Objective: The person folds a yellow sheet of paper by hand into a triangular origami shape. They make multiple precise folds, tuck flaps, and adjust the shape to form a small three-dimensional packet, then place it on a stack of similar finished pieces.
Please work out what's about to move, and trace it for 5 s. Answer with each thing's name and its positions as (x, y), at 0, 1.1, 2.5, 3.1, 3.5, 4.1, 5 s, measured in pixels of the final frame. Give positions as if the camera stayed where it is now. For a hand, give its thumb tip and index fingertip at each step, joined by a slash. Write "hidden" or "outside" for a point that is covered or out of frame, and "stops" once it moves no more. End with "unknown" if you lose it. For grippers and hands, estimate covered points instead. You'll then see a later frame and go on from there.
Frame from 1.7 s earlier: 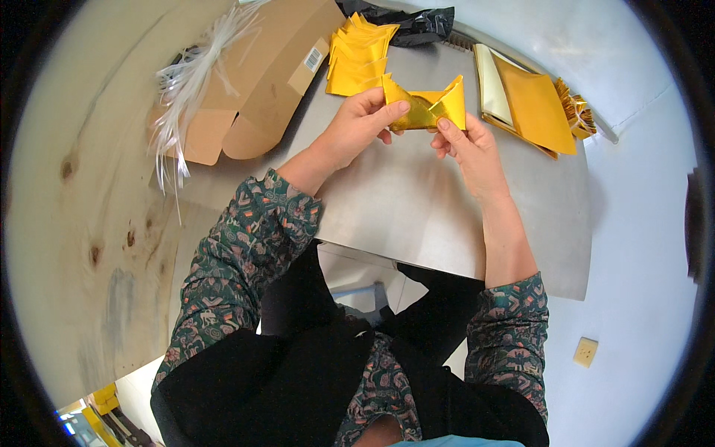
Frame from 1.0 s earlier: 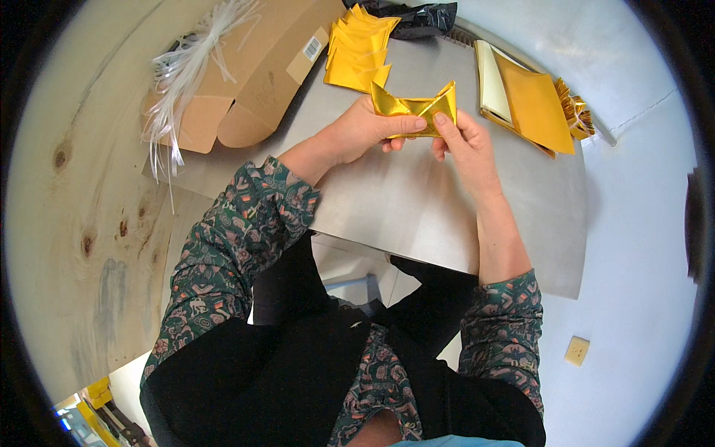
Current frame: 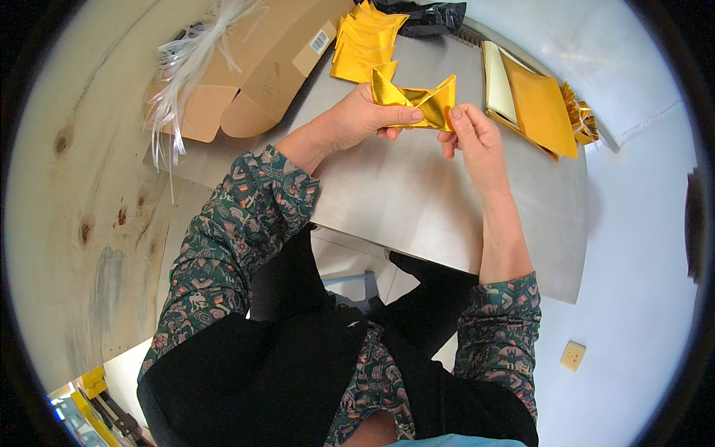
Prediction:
folded gold paper piece: (416, 105) (421, 125) (414, 86) (416, 75) stops
left hand: (420, 118)/(418, 114) (428, 137)/(426, 135) (426, 103)/(434, 100) (424, 109)/(429, 108) (427, 109)/(431, 115) stops
right hand: (454, 109)/(443, 125) (452, 113)/(450, 127) (452, 108)/(449, 96) (441, 118)/(444, 111) (443, 123)/(447, 116) (445, 119)/(451, 118) (440, 120)/(449, 101)

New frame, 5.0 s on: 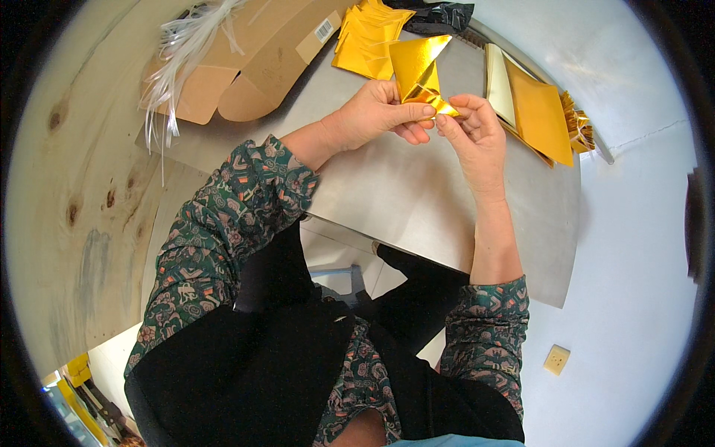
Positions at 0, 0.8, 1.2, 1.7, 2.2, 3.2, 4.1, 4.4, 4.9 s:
folded gold paper piece: (420, 76) (422, 74) (421, 73) (420, 74) (434, 81) (421, 84) (380, 64) stops
left hand: (430, 108)/(434, 112) (433, 111)/(440, 113) (434, 108)/(440, 113) (432, 103)/(439, 109) (429, 111)/(431, 128) (417, 88)/(418, 83) (357, 59)/(348, 66) (359, 58)/(356, 66) (359, 56)/(358, 63)
right hand: (440, 118)/(451, 100) (444, 112)/(440, 116) (457, 109)/(444, 116) (449, 109)/(440, 108) (458, 109)/(451, 108) (445, 110)/(439, 107) (404, 73)/(405, 76) (414, 66)/(412, 67) (416, 64)/(415, 68)

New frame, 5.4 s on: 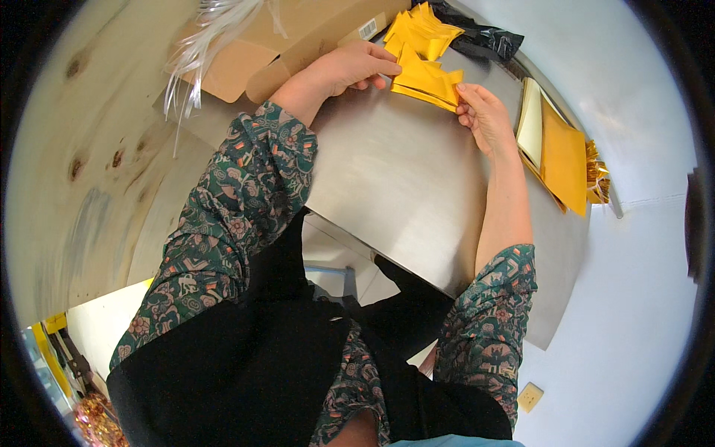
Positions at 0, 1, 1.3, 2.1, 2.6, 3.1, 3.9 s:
folded gold paper piece: (427, 82) (423, 86) (422, 86) (420, 75) (435, 72) (452, 102) (502, 111)
left hand: (400, 69)/(396, 66) (395, 78)/(393, 71) (395, 75)/(392, 71) (392, 71)/(388, 52) (420, 53)/(420, 67) (455, 88)/(445, 105) (482, 119)/(494, 104)
right hand: (460, 85)/(455, 90) (456, 88)/(453, 92) (455, 88)/(451, 92) (443, 87)/(446, 85) (457, 91)/(465, 85) (452, 130)/(461, 119) (492, 122)/(488, 118)

